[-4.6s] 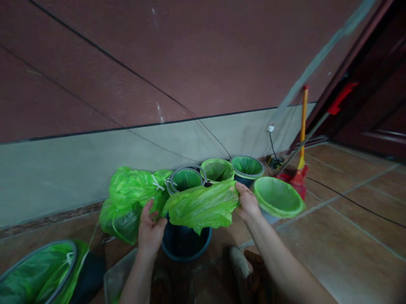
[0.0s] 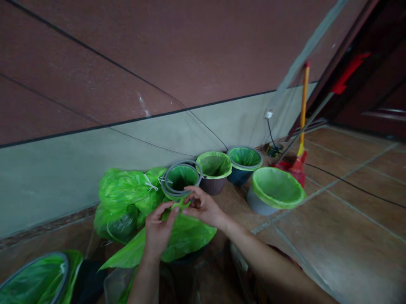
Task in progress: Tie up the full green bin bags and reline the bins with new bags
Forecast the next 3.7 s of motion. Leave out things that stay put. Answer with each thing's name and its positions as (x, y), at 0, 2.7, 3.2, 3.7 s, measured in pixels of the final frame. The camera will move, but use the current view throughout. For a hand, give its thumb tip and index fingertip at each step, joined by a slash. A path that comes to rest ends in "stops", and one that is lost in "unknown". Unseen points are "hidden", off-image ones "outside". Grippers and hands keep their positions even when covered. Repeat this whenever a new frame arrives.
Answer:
green plastic bin bag: (178, 236) (153, 229) (158, 223) (165, 225)
right hand: (181, 214)/(182, 194) (222, 195)/(214, 189) (222, 188)/(219, 180) (206, 192)/(205, 186)

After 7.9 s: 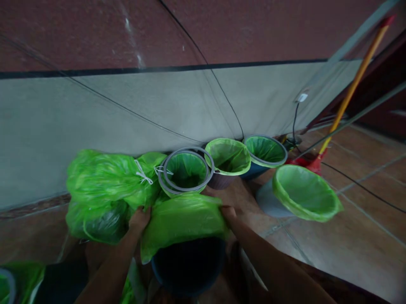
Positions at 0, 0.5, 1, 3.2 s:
green plastic bin bag: (184, 221) (182, 218) (185, 243) (188, 242)
left hand: (149, 205)/(148, 207) (147, 221)/(147, 218) (177, 242)/(183, 225) (154, 236)/(154, 225)

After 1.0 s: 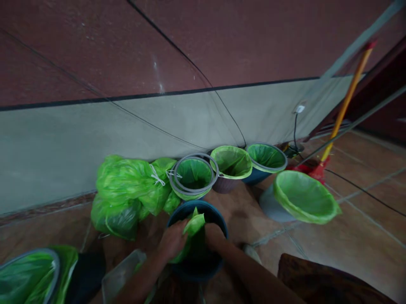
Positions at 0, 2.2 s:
left hand: (186, 234)/(191, 221) (167, 228)/(166, 220)
right hand: (204, 235)/(201, 235) (208, 214)/(208, 201)

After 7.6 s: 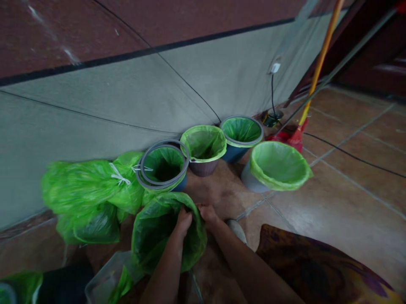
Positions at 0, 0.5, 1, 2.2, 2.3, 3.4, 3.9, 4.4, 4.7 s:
green plastic bin bag: (165, 231) (172, 237) (176, 232) (175, 233) (175, 234) (176, 238) (177, 236) (176, 230) (177, 232)
left hand: (194, 211)/(193, 203) (154, 198)/(150, 196) (151, 214)/(149, 208) (151, 211)/(144, 199) (148, 203)/(147, 199) (162, 203)/(163, 201) (162, 206)/(164, 200) (152, 200)/(156, 201) (156, 204)/(158, 206)
right hand: (196, 208)/(195, 210) (180, 198)/(178, 195) (195, 207)/(191, 202) (203, 217)/(207, 210) (201, 206)/(206, 200) (181, 195)/(177, 194) (185, 195)/(189, 198) (198, 197)/(202, 190) (183, 194)/(179, 192)

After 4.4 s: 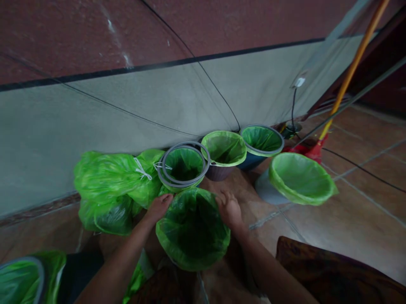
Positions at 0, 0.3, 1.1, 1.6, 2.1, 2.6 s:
green plastic bin bag: (193, 229) (194, 231) (194, 231) (195, 232) (195, 229) (193, 238)
left hand: (172, 197)/(174, 199) (175, 201)/(176, 203) (180, 192)/(179, 194) (180, 199)/(179, 199) (174, 206)/(170, 191) (174, 209)/(173, 204)
right hand: (217, 199)/(220, 193) (201, 194)/(197, 192) (195, 193)/(194, 193) (198, 194)/(194, 190) (210, 199)/(211, 201) (200, 201)/(200, 193)

